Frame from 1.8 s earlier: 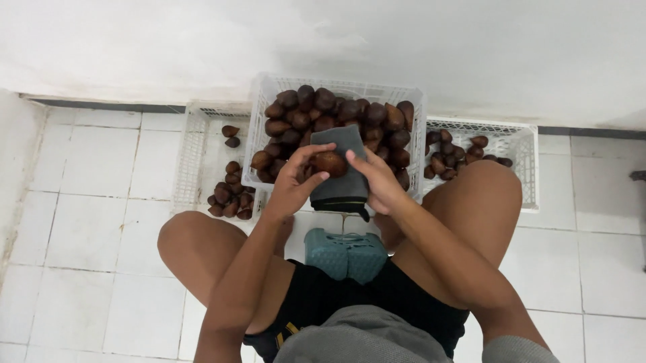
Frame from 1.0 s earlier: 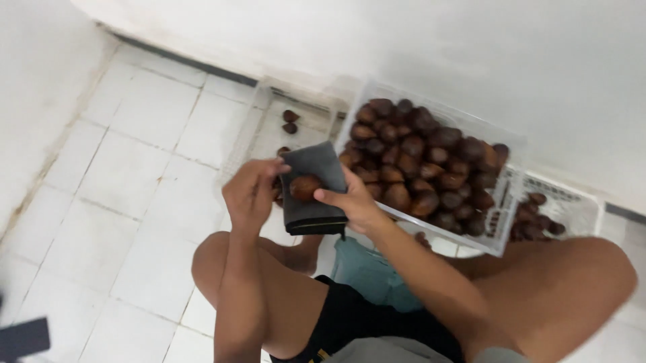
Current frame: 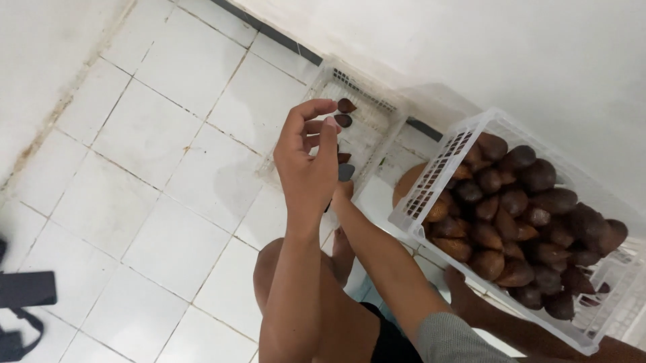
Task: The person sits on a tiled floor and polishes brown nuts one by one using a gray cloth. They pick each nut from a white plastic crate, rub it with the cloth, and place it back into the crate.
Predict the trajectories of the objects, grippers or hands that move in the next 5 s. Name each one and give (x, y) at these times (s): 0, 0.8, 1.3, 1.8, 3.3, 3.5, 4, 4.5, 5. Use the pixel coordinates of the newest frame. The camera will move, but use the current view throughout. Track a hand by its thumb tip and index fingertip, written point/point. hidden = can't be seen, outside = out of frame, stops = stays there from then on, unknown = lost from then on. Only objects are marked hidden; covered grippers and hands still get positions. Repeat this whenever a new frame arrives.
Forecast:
gray cloth: (344, 173) (438, 180) outside outside outside (633, 252) (591, 250) (615, 247) outside
brown salak fruit: (342, 158) (301, 153) stops
brown salak fruit: hidden hidden hidden hidden (606, 253) (593, 244) (544, 230) (527, 222) (540, 233)
left hand: (326, 122)/(332, 103) (409, 128)/(409, 123) (474, 187)/(506, 150) (517, 218)/(519, 205) (592, 255)/(615, 234) (595, 247)/(596, 222) (553, 217)/(553, 205) (529, 209)/(519, 211) (546, 217)/(536, 223)
right hand: (328, 171)/(344, 176) (442, 185)/(464, 157) outside outside outside (637, 257)/outside (616, 254)/(623, 229) (632, 260)/(643, 235) (637, 281)/outside

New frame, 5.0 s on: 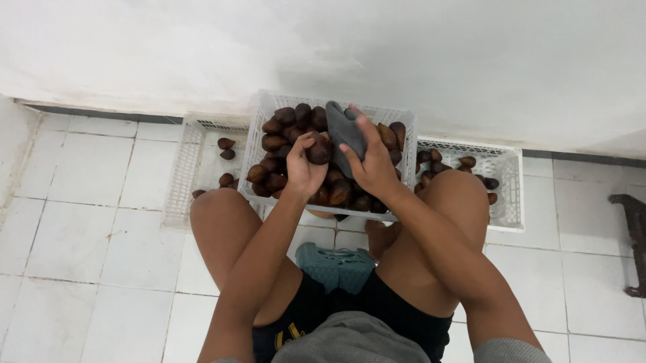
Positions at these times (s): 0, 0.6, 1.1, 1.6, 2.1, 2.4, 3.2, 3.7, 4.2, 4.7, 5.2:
gray cloth: (345, 133) (335, 129) (349, 123) (390, 107) (367, 135) (350, 144) (354, 138) (351, 143) (342, 142) (362, 145) (335, 138)
brown salak fruit: (319, 150) (318, 154) (320, 152) (318, 153) (333, 148) (340, 148) (333, 144) (345, 157) (332, 159) (344, 154) (320, 153)
left hand: (315, 138)/(311, 145) (314, 142)/(308, 148) (317, 144)/(309, 144) (317, 146)/(316, 136) (331, 148)/(327, 130) (334, 153)/(322, 143) (338, 151)/(327, 139) (348, 165)/(345, 151) (345, 157)/(340, 147) (349, 163)/(342, 146) (338, 151)/(331, 132)
right hand: (343, 143)/(358, 111) (327, 151)/(326, 151) (353, 133)/(352, 139) (376, 120)/(391, 100) (372, 137)/(368, 108) (363, 130)/(356, 119) (369, 120)/(356, 119) (359, 124)/(351, 134) (342, 150)/(340, 127) (371, 121)/(363, 128) (338, 149)/(338, 120)

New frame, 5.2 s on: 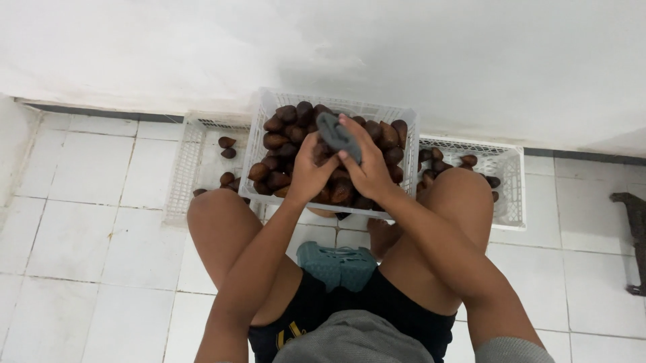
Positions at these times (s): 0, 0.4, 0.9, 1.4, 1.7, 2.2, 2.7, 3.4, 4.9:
gray cloth: (338, 136) (358, 143) (373, 123) (349, 140) (384, 123) (353, 138) (364, 139) stops
brown salak fruit: (323, 151) (345, 153) (330, 139) (340, 165) (348, 155) (345, 161) (335, 149) (341, 154) (334, 144)
left hand: (340, 149)/(334, 130) (343, 161)/(336, 135) (330, 143)/(319, 142) (354, 174)/(343, 162) (351, 167)/(333, 151) (356, 172)/(341, 154) (343, 156)/(331, 138) (347, 159)/(338, 145) (335, 148)/(326, 133)
right hand: (341, 146)/(341, 118) (369, 114)/(359, 126) (382, 131)/(384, 115) (343, 136)/(353, 144) (402, 114)/(386, 120) (350, 136)/(355, 140) (379, 109)/(366, 123) (387, 120)/(378, 121) (382, 120)/(370, 118)

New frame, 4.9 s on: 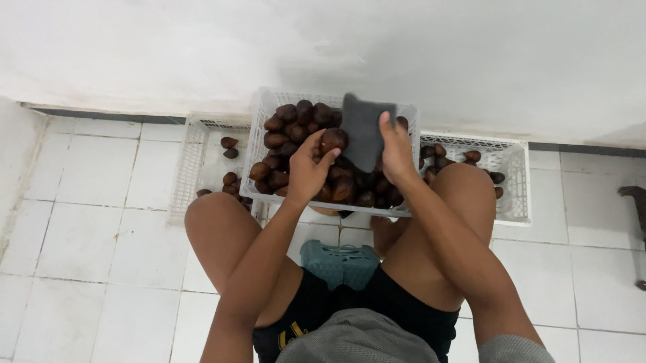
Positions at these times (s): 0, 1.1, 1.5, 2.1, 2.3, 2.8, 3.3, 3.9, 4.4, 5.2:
gray cloth: (365, 131) (384, 115) (352, 141) (350, 142) (361, 142) (372, 129) (403, 107) (359, 145) (376, 118) (362, 130)
brown salak fruit: (334, 141) (344, 149) (344, 154) (345, 156) (343, 148) (330, 144) (327, 142) (336, 147) (332, 139) (335, 150)
left hand: (335, 145)/(326, 130) (347, 157)/(336, 138) (348, 161)/(343, 143) (346, 163)/(346, 146) (344, 156)/(339, 139) (337, 153)/(323, 131) (328, 145)/(318, 125) (337, 158)/(327, 135) (332, 145)/(328, 129) (337, 152)/(336, 133)
right hand: (381, 115)/(370, 114) (402, 101)/(382, 109) (359, 119)/(349, 124) (356, 122)/(346, 131) (377, 110)/(361, 125) (392, 115)/(374, 110) (413, 115)/(413, 87) (370, 111)/(359, 125) (380, 126)/(383, 102) (368, 134)/(367, 113)

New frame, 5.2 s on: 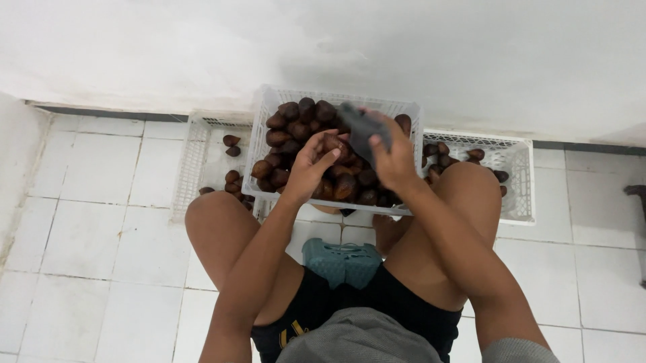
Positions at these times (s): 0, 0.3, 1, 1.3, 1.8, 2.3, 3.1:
gray cloth: (363, 129) (351, 136) (361, 138) (359, 138) (362, 135) (362, 138) (380, 128)
brown salak fruit: (336, 148) (337, 149) (324, 145) (322, 144) (323, 136) (334, 142) (343, 143)
left hand: (338, 150)/(337, 131) (338, 150)/(334, 138) (316, 137)/(330, 130) (308, 133)/(329, 132) (323, 138)/(321, 124) (333, 145)/(328, 128) (342, 150)/(336, 135)
right hand: (369, 133)/(369, 112) (356, 128)/(347, 132) (373, 120)/(361, 120) (372, 122)/(361, 116) (376, 123)/(368, 107) (378, 118)/(365, 119) (400, 108)/(385, 111)

